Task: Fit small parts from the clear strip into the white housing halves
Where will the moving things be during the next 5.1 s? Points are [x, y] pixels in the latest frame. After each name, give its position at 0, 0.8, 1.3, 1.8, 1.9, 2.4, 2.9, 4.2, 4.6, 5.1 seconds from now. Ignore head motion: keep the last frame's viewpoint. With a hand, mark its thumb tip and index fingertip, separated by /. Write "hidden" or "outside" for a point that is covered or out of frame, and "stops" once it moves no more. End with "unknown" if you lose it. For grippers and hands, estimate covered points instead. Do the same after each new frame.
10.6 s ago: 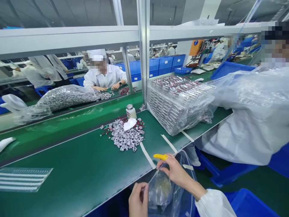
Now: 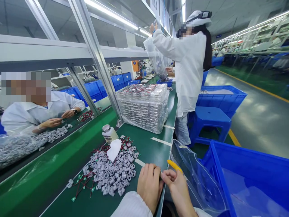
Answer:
clear plastic bag: [196, 178] [196, 178] [196, 178] [197, 184] [197, 184] [197, 195] [189, 189] [191, 210] [191, 207] [190, 205]
masking tape strip: [144, 165] [153, 169] [153, 152] [199, 150] [206, 157] [180, 144] [159, 143] [146, 160] [162, 174] [162, 173]
left hand: [156, 176]/[160, 171] [149, 171]/[152, 165] [130, 172]/[137, 168] [199, 206]/[200, 205] [196, 201]/[193, 198] [178, 203]/[171, 207] [170, 201]/[167, 205] [167, 208]/[169, 211] [171, 209]/outside [173, 207]/outside
right hand: [161, 172]/[165, 176] [163, 165]/[158, 170] [161, 134]/[158, 137] [206, 134]/[205, 138] [208, 136]/[209, 138] [183, 128]/[184, 130] [162, 134]/[160, 136] [155, 155]/[152, 159] [179, 176]/[175, 178] [181, 184]/[169, 180]

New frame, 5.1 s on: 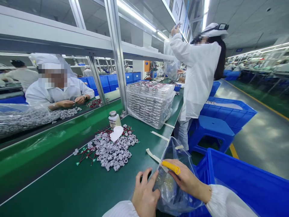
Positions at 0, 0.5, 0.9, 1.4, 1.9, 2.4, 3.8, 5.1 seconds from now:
clear plastic bag: [175, 181] [175, 184] [171, 182] [170, 182] [171, 185] [173, 183] [172, 151] [172, 151]
masking tape strip: [156, 159] [155, 158] [156, 159] [154, 157] [154, 158] [150, 155] [148, 150] hidden
left hand: [160, 186]/[155, 195] [158, 188]/[155, 196] [159, 188]/[160, 180] [159, 188]/[159, 174] [157, 191]/[159, 180] [159, 190]/[153, 192] [174, 160]/[173, 153] [159, 133]/[160, 132]
right hand: [171, 170]/[161, 163] [169, 167]/[167, 171] [145, 147]/[147, 147] [141, 145]/[146, 146] [144, 142]/[146, 141] [158, 161]/[154, 160] [174, 121]/[174, 121] [173, 121]/[172, 122]

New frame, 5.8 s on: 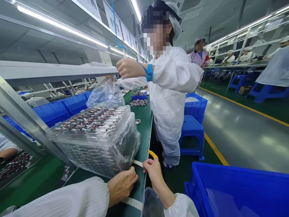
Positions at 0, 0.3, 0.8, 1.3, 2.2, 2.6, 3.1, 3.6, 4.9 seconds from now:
left hand: [127, 185]/[130, 182] [128, 184]/[128, 183] [133, 179]/[129, 177] [134, 178]/[130, 175] [131, 183]/[127, 181] [131, 184]/[126, 183] [130, 185]/[126, 183] [130, 183]/[127, 182] [131, 190]/[134, 183]
right hand: [142, 158]/[143, 161] [142, 158]/[143, 161] [145, 162]/[147, 159] [143, 158]/[145, 154] [141, 161]/[143, 165] [141, 159]/[143, 165] [141, 159]/[143, 165] [141, 159]/[142, 164] [141, 158]/[142, 162]

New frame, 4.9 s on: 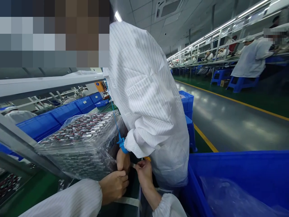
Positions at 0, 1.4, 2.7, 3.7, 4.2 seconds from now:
masking tape strip: [134, 166] hidden outside hidden hidden

